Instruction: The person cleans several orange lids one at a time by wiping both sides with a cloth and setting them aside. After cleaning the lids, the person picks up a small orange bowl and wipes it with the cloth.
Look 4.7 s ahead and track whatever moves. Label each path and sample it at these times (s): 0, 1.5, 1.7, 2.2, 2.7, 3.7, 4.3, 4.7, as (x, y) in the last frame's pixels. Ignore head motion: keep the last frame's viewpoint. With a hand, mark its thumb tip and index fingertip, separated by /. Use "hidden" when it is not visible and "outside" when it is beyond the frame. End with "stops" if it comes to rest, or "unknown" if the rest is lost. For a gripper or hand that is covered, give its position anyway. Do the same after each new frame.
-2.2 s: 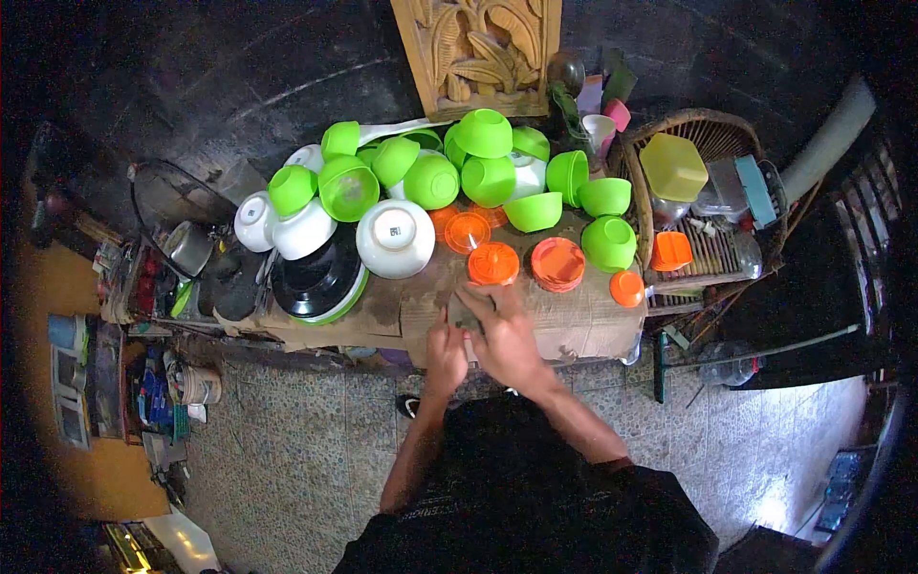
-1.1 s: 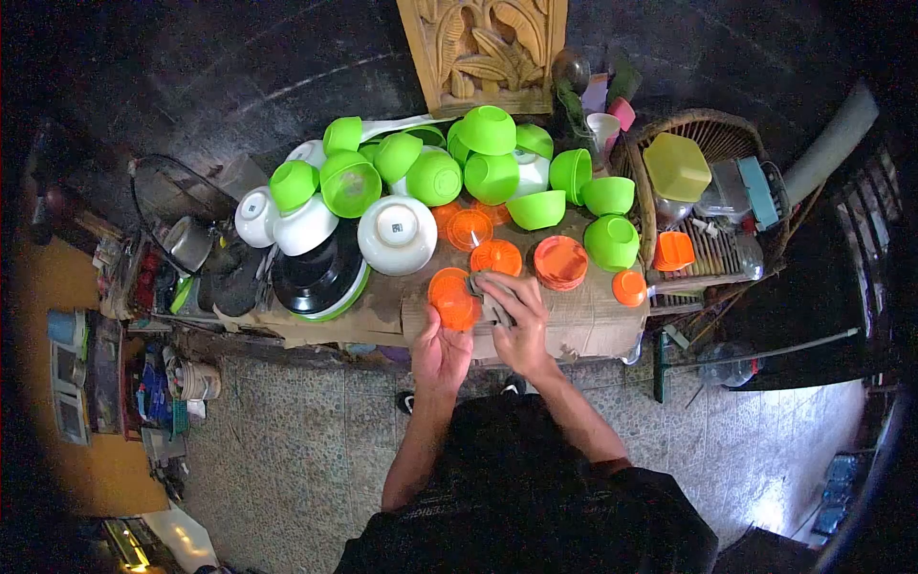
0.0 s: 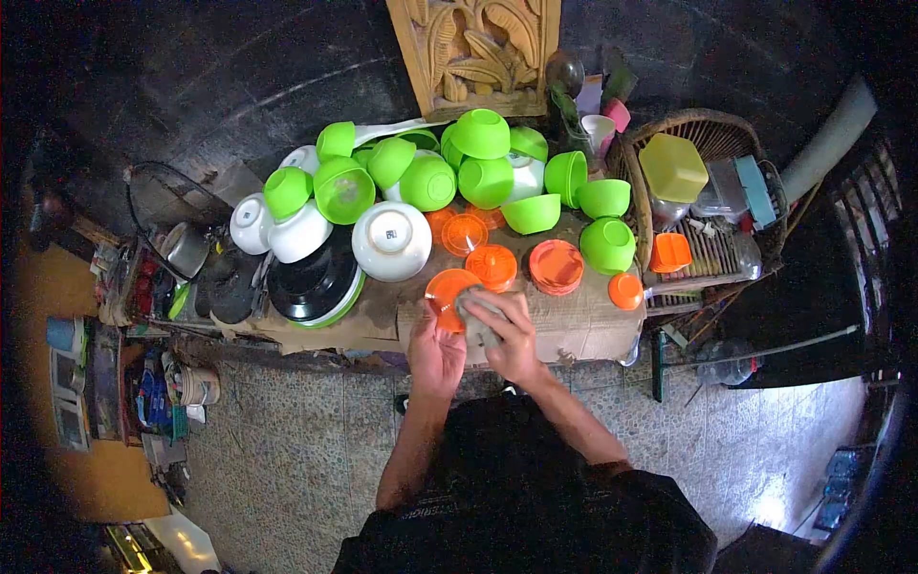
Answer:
round orange lid: (453, 300) (470, 316) (469, 329) (448, 290) (446, 298) (457, 300) (449, 315) (469, 294)
small gray cloth: (479, 316) (482, 299) (467, 303) (452, 325) (467, 327) (452, 344) (476, 311) (453, 327)
left hand: (419, 305)/(439, 290) (459, 305)/(476, 298) (452, 306)/(471, 294) (413, 299)/(442, 286) (417, 310)/(436, 292) (421, 297)/(451, 273) (416, 302)/(444, 275) (428, 300)/(463, 274)
right hand: (480, 333)/(467, 301) (495, 319)/(484, 277) (481, 324)/(472, 284) (459, 351)/(443, 322) (478, 342)/(460, 315) (469, 357)/(440, 333) (486, 333)/(466, 299) (456, 347)/(447, 308)

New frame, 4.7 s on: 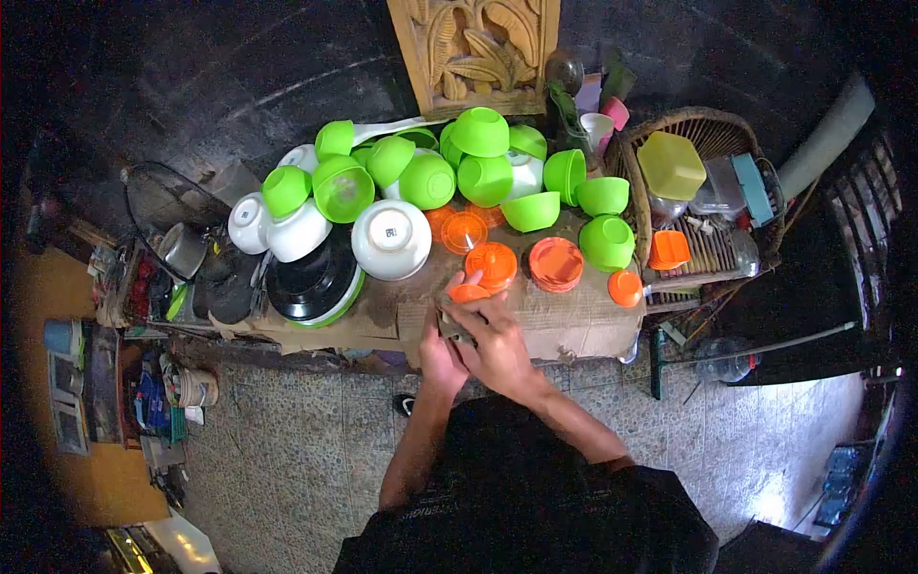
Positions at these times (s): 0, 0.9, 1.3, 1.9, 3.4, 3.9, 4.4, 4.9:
round orange lid: (470, 291) (468, 294) (456, 320) (446, 324) (469, 306) (465, 304) (462, 292) (502, 297)
small gray cloth: (455, 324) (459, 327) (481, 320) (463, 351) (491, 309) (503, 308) (502, 336) (535, 324)
left hand: (429, 298)/(464, 271) (428, 298)/(461, 273) (419, 305)/(452, 280) (410, 309)/(435, 285) (447, 307)/(456, 302) (440, 312)/(447, 306) (437, 308)/(445, 304) (491, 308)/(485, 292)
right hand: (457, 344)/(449, 306) (461, 346)/(449, 311) (483, 341)/(470, 307) (465, 368)/(452, 339) (499, 321)/(493, 290) (505, 322)/(494, 290) (496, 337)/(495, 322) (524, 301)/(523, 303)

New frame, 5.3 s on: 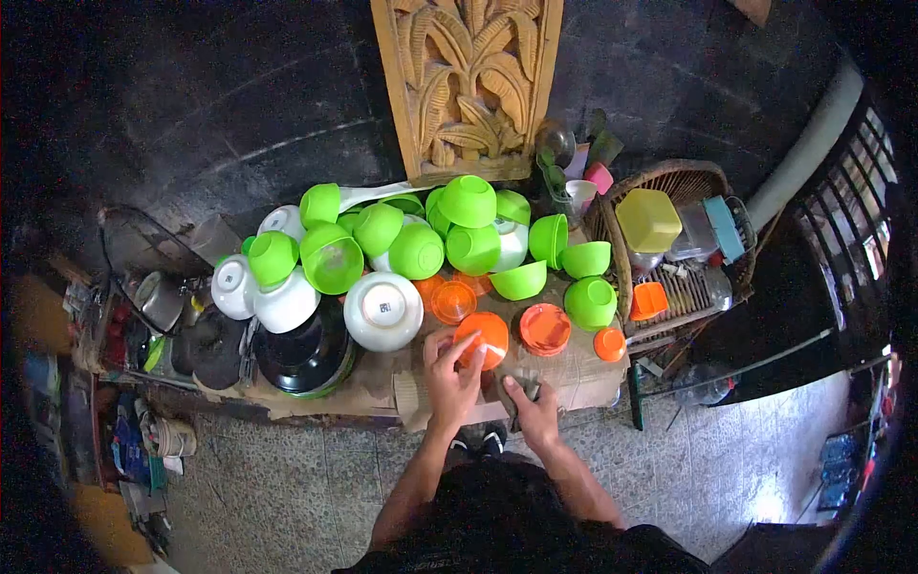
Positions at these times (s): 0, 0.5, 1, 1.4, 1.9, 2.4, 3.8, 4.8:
round orange lid: (452, 301) (452, 301) (452, 301) (458, 294) (451, 298) (457, 377) (450, 382) (437, 371)
small gray cloth: (519, 395) (522, 404) (518, 413) (521, 426) (531, 427) (498, 401) (469, 392) (443, 398)
left hand: (483, 348)/(476, 333) (489, 334)/(482, 319) (487, 332)/(479, 312) (461, 312)/(460, 300) (447, 311)/(441, 300) (459, 386)/(442, 368) (435, 376)/(449, 367) (409, 367)/(440, 358)
right hand: (506, 379)/(508, 374) (514, 391)/(515, 389) (511, 402)/(513, 399) (513, 415)/(513, 409) (529, 417)/(529, 411) (480, 391)/(481, 386) (471, 411)/(461, 380) (452, 419)/(441, 389)

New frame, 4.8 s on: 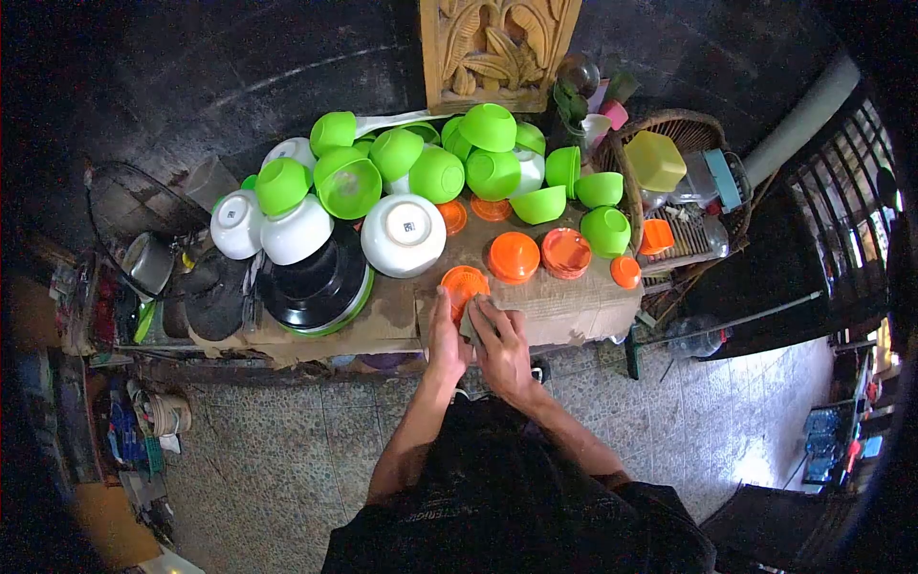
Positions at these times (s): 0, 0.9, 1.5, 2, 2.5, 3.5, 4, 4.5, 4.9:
round orange lid: (463, 293) (460, 292) (458, 292) (471, 294) (454, 283) (477, 309) (467, 288) (461, 292) (461, 308)
small gray cloth: (475, 319) (471, 301) (476, 329) (492, 304) (469, 319) (516, 300) (467, 311) (483, 325) (498, 324)
left hand: (438, 286)/(468, 278) (464, 303)/(476, 299) (427, 295)/(451, 279) (450, 296)/(464, 282) (440, 293)/(453, 281) (460, 301)/(477, 288) (437, 301)/(471, 291) (428, 298)/(447, 285) (448, 298)/(453, 277)
right hand: (484, 341)/(474, 307) (485, 323)/(478, 284) (485, 350)/(466, 319) (493, 328)/(490, 287) (476, 343)/(469, 301) (510, 312)/(506, 289) (471, 340)/(457, 306) (492, 343)/(475, 312) (474, 327)/(478, 303)

